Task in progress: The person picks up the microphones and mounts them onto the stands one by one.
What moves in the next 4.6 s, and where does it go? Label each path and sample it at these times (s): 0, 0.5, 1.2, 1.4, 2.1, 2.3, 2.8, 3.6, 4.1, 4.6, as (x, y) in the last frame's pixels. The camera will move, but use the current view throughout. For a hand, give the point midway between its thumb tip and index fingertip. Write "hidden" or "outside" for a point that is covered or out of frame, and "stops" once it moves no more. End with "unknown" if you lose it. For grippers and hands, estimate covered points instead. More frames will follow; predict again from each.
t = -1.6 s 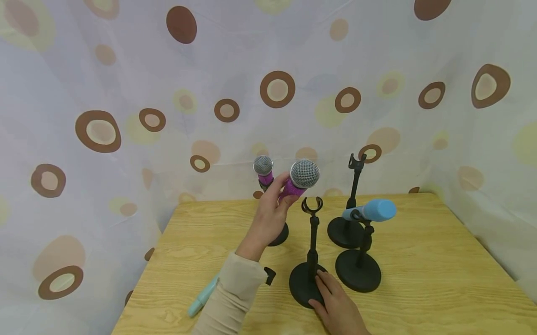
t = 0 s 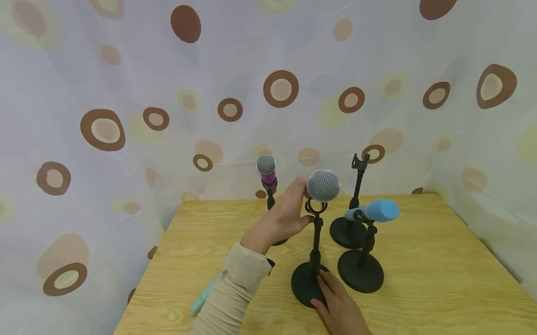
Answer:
right hand: (319, 284) (318, 284) (322, 271) (329, 233) (323, 203) (324, 205) (324, 205) (321, 206) (323, 218) (317, 239)

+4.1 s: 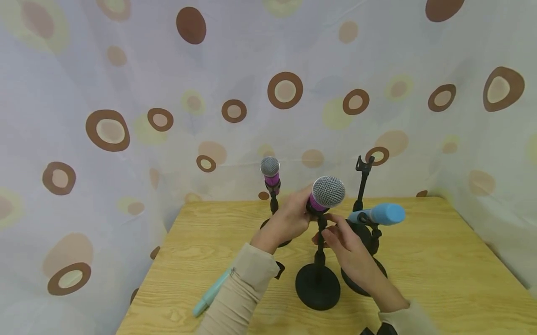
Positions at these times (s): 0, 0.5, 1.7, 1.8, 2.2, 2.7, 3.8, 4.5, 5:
purple microphone with silver mesh head: (322, 197) (321, 199) (323, 198) (323, 198) (323, 198) (323, 198) (323, 205) (322, 211) (323, 215)
left hand: (325, 202) (326, 208) (317, 215) (317, 225) (328, 254) stops
right hand: (326, 221) (320, 241) (321, 281) stops

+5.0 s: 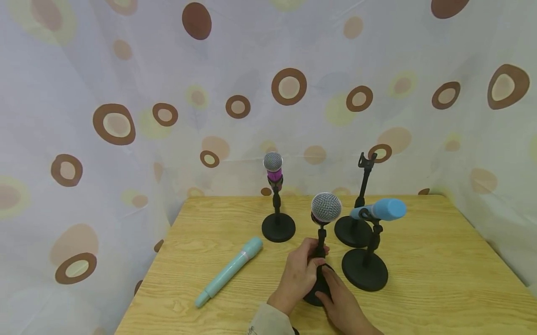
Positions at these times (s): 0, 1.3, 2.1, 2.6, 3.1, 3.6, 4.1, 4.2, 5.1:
purple microphone with silver mesh head: (325, 210) (325, 215) (324, 223) stops
left hand: (328, 246) (328, 245) (327, 248) (327, 248) (331, 248) (330, 248) (330, 252) (330, 252) (320, 268)

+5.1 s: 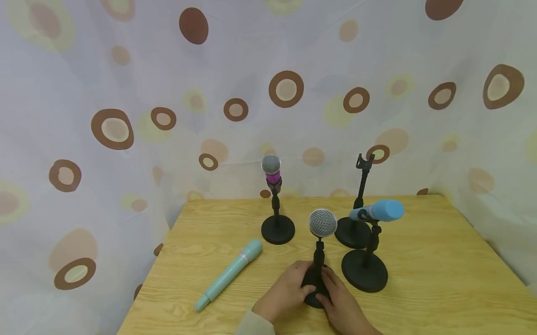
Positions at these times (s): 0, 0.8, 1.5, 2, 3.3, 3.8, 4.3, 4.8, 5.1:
purple microphone with silver mesh head: (322, 224) (322, 223) (320, 209) (318, 200) (317, 182) (316, 179) stops
black round-base microphone stand: (318, 264) (318, 265) (317, 247) (316, 238) (315, 217) stops
left hand: (320, 270) (317, 283) (315, 268) (315, 256) (313, 236) (313, 233) (313, 233) (316, 236) (316, 246)
right hand: (321, 278) (323, 286) (322, 269) (321, 259) (322, 241) (322, 239) (322, 241) (322, 241) (323, 246)

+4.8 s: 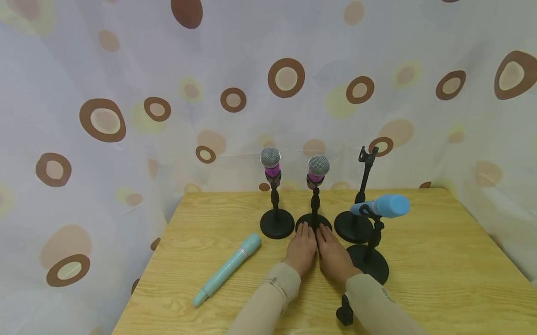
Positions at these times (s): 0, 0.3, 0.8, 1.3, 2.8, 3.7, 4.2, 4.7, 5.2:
black stand with light blue microphone: (374, 237) (374, 237) (374, 237) (378, 237) (422, 233) stops
black round-base microphone stand: (360, 197) (360, 197) (360, 197) (360, 197) (360, 197) (360, 197) (360, 200) (358, 208) (357, 219)
left hand: (316, 232) (316, 241) (312, 242) (315, 249) (357, 241) (357, 239) (357, 238) (352, 243) (351, 249)
right hand: (322, 236) (323, 242) (332, 253) (349, 265) (388, 259) (369, 236) (363, 234) (362, 239) (361, 249)

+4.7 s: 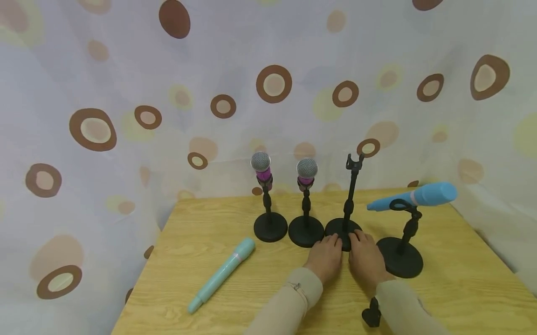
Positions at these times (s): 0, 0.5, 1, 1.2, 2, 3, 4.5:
black round-base microphone stand: (348, 207) (348, 218) (345, 228) (343, 231) (331, 244) (317, 256) (318, 255)
mint green microphone: (222, 275) (222, 275) (222, 275) (222, 275) (222, 275) (222, 275) (237, 266)
left hand: (344, 243) (343, 249) (340, 258) (339, 260) (329, 273) (315, 282) (248, 263)
right hand: (353, 238) (353, 248) (351, 258) (349, 261) (339, 274) (318, 273) (319, 274)

